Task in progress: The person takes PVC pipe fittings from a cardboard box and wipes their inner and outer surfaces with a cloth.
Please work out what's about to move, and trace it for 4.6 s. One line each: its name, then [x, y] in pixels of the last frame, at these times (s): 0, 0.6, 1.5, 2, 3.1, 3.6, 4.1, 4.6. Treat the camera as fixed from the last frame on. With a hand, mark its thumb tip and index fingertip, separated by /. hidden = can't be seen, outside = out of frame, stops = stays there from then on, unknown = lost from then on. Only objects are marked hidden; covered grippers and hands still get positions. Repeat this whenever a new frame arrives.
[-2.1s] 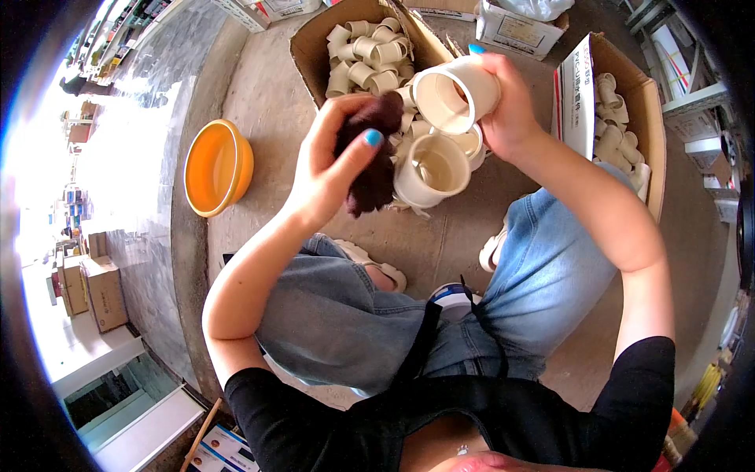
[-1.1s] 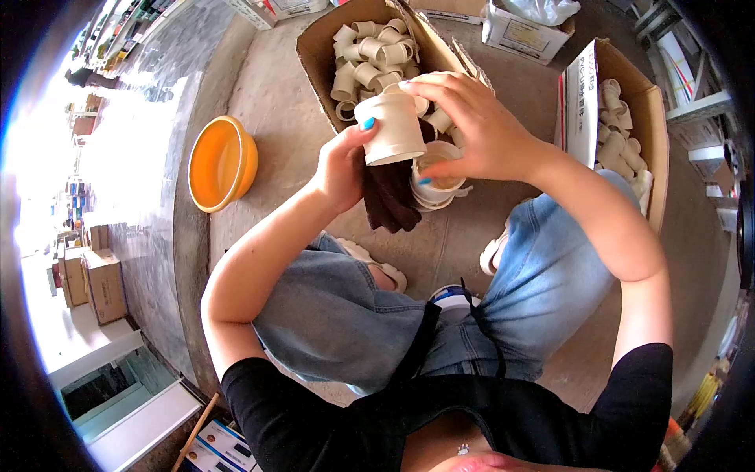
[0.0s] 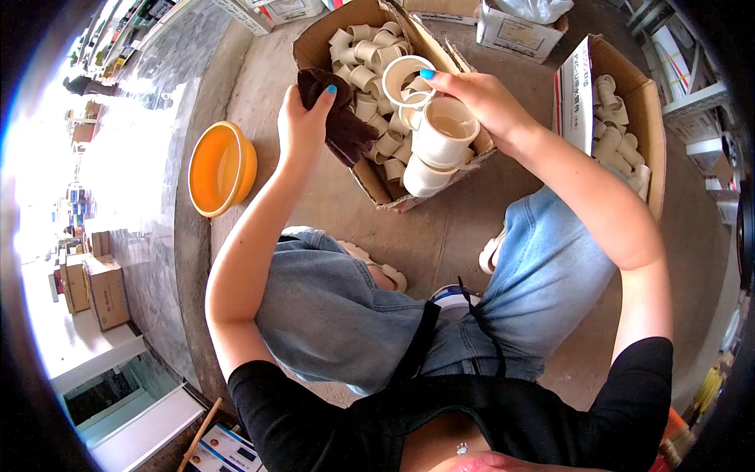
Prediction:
bunch of white PVC fittings tied with string: [431, 130] [427, 130] [414, 139] [423, 155] [401, 154] [398, 151] [383, 145] [391, 150]
dark brown cloth: [340, 118] [371, 115] [386, 161] [402, 103] [375, 114] [366, 112] [357, 132] [363, 132]
left hand: [329, 89]/[323, 94] [364, 103]/[350, 92] [387, 121]/[396, 96] [406, 140]/[410, 89] [371, 65]/[388, 76] [387, 81]/[382, 91] [336, 62]/[358, 83] [373, 82]/[350, 72]
right hand: [431, 79]/[425, 96] [420, 110]/[428, 63] [413, 133]/[418, 71] [418, 130]/[425, 72] [401, 126]/[390, 64] [396, 132]/[388, 67] [392, 152]/[378, 93] [397, 133]/[381, 72]

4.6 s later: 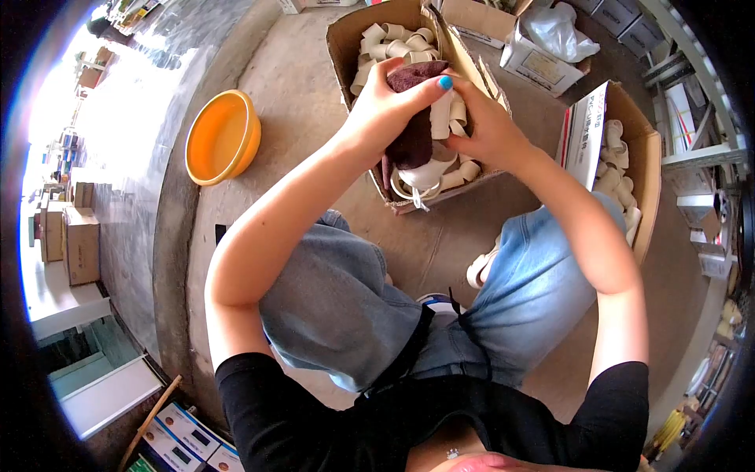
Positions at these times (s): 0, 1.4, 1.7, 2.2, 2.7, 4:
dark brown cloth: [412, 124] [417, 127] [412, 130] [416, 129] [417, 133] [412, 140]
left hand: [442, 79]/[407, 65] [436, 74]/[402, 77] [405, 54]/[437, 77] [436, 81]/[406, 83] [408, 59]/[447, 86] [392, 66]/[429, 78]
right hand: [440, 134]/[443, 72] [441, 131]/[439, 85] [445, 138]/[447, 77] [442, 142]/[441, 93] [441, 139]/[448, 80] [428, 126]/[448, 90]

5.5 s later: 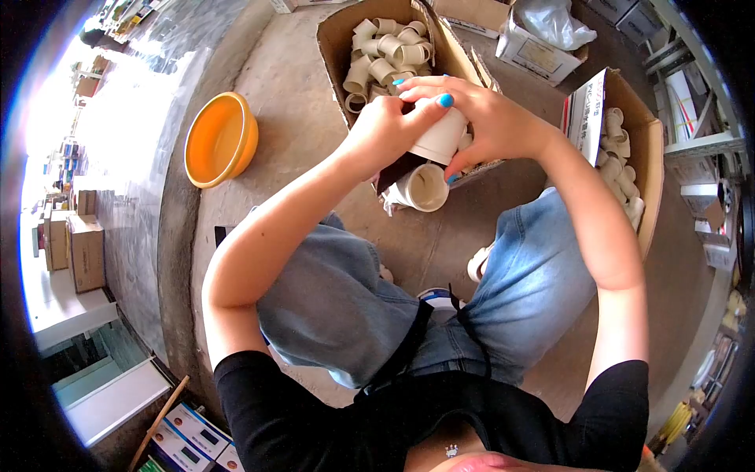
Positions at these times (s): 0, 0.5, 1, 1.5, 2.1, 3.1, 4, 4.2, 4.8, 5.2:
bunch of white PVC fittings tied with string: [431, 153] [417, 134] [416, 143] [437, 128] [442, 125] [427, 128] [422, 127] [431, 122] [416, 127] [445, 132]
dark brown cloth: [395, 168] [374, 125] [418, 97] [414, 97] [412, 113] [391, 80] [379, 86] [398, 94] [378, 81] [426, 116]
left hand: [443, 105]/[422, 122] [395, 62]/[374, 71] [389, 104]/[409, 85] [421, 127]/[434, 94] [427, 96]/[435, 97] [410, 78]/[416, 84] [402, 76]/[394, 87] [424, 113]/[415, 91] [400, 72]/[403, 83] [428, 127]/[427, 111]
right hand: [445, 166]/[410, 94] [412, 135]/[419, 77] [437, 67]/[415, 87] [460, 63]/[440, 82] [441, 103]/[454, 62] [435, 107]/[438, 63] [431, 117]/[430, 67] [450, 67]/[430, 78] [426, 118]/[427, 65] [457, 57]/[424, 71]

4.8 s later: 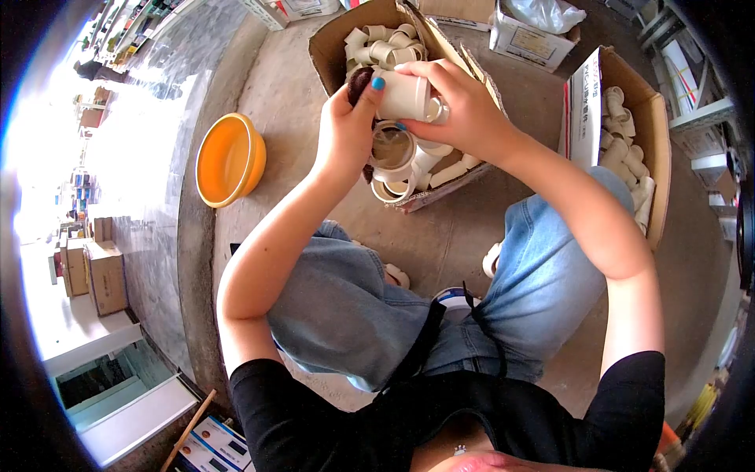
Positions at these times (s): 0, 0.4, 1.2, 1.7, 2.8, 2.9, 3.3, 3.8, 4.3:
bunch of white PVC fittings tied with string: [401, 132] [428, 133] [430, 125] [447, 135] [430, 147] [432, 147] [463, 150] [436, 149] [421, 135]
dark brown cloth: [359, 92] [407, 120] [399, 105] [435, 127] [425, 139] [423, 138] [420, 140] [417, 141] [390, 115]
left hand: [377, 81]/[384, 90] [411, 130]/[407, 116] [428, 124]/[419, 109] [429, 146]/[422, 130] [432, 142]/[432, 116] [435, 143]/[432, 116] [431, 160]/[446, 150] [432, 147]/[424, 116] [412, 125]/[402, 103]
right hand: [410, 122]/[402, 70] [430, 58]/[403, 76] [432, 89]/[427, 72] [432, 62]/[411, 87] [425, 79]/[420, 79] [424, 78]/[422, 82] [416, 104]/[420, 118] [428, 71]/[416, 99] [423, 71]/[411, 85]

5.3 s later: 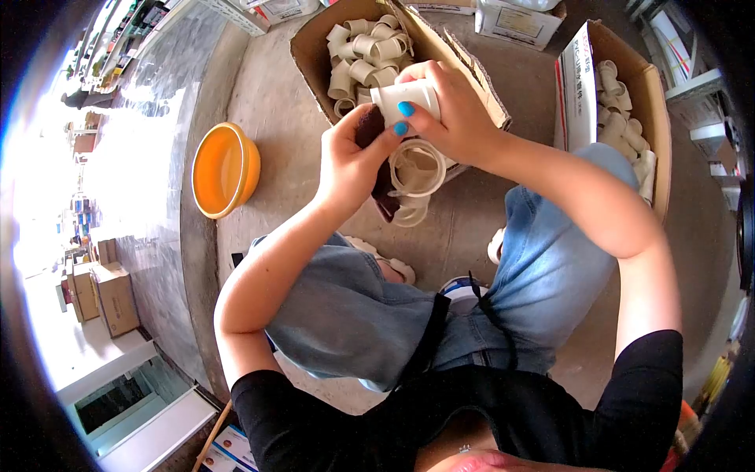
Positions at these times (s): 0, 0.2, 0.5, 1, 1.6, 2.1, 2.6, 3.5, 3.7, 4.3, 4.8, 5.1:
bunch of white PVC fittings tied with string: [413, 144] [420, 154] [436, 160] [434, 157] [412, 145] [440, 164] [419, 152] [438, 145] [436, 147] [435, 127] [412, 117] [424, 160]
dark brown cloth: [375, 147] [388, 153] [418, 172] [402, 145] [376, 144] [424, 183] [387, 156] [371, 148] [389, 145] [395, 158] [357, 146] [375, 166]
left hand: [400, 124]/[396, 113] [416, 152]/[398, 142] [432, 165]/[415, 158] [431, 144]/[408, 132] [402, 118]/[395, 108] [431, 178]/[424, 162] [410, 127]/[398, 130] [377, 151]/[372, 136] [385, 152]/[398, 132] [410, 145]/[410, 114] [334, 88]/[357, 77] [378, 90]/[385, 83]
right hand: [406, 102]/[405, 73] [415, 84]/[411, 100] [399, 89]/[394, 126] [412, 74]/[404, 91] [399, 93]/[388, 80] [405, 116]/[412, 150] [406, 77]/[396, 97] [414, 74]/[407, 101] [413, 74]/[405, 103] [441, 61]/[427, 94] [416, 83]/[383, 42] [406, 150]/[380, 106]

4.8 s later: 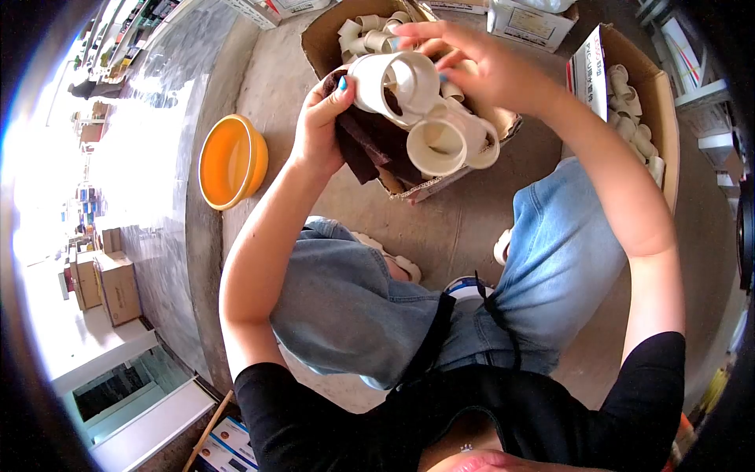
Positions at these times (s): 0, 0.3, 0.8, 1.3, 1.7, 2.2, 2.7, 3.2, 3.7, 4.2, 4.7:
bunch of white PVC fittings tied with string: [425, 112] [436, 157] [438, 141] [446, 135] [443, 142] [445, 144] [432, 136] [427, 139] [434, 133] [431, 136] [417, 128]
dark brown cloth: [368, 139] [385, 161] [396, 118] [415, 126] [411, 165] [416, 123] [395, 120] [385, 118] [398, 121] [386, 134] [382, 138]
left hand: [347, 80]/[370, 70] [391, 84]/[398, 78] [389, 137]/[390, 121] [402, 126]/[427, 97] [432, 122]/[409, 91] [417, 143]/[416, 127] [393, 126]/[396, 93] [409, 115]/[376, 95] [406, 121]/[390, 92] [398, 130]/[378, 111] [395, 121]/[366, 90]
right hand: [430, 78]/[398, 36] [418, 145]/[393, 100] [410, 115]/[398, 64] [435, 99]/[426, 64] [416, 87]/[407, 64] [465, 151]/[421, 111] [428, 116]/[408, 76] [424, 104]/[394, 63] [438, 114]/[418, 67] [443, 129]/[407, 84] [432, 117]/[415, 65]

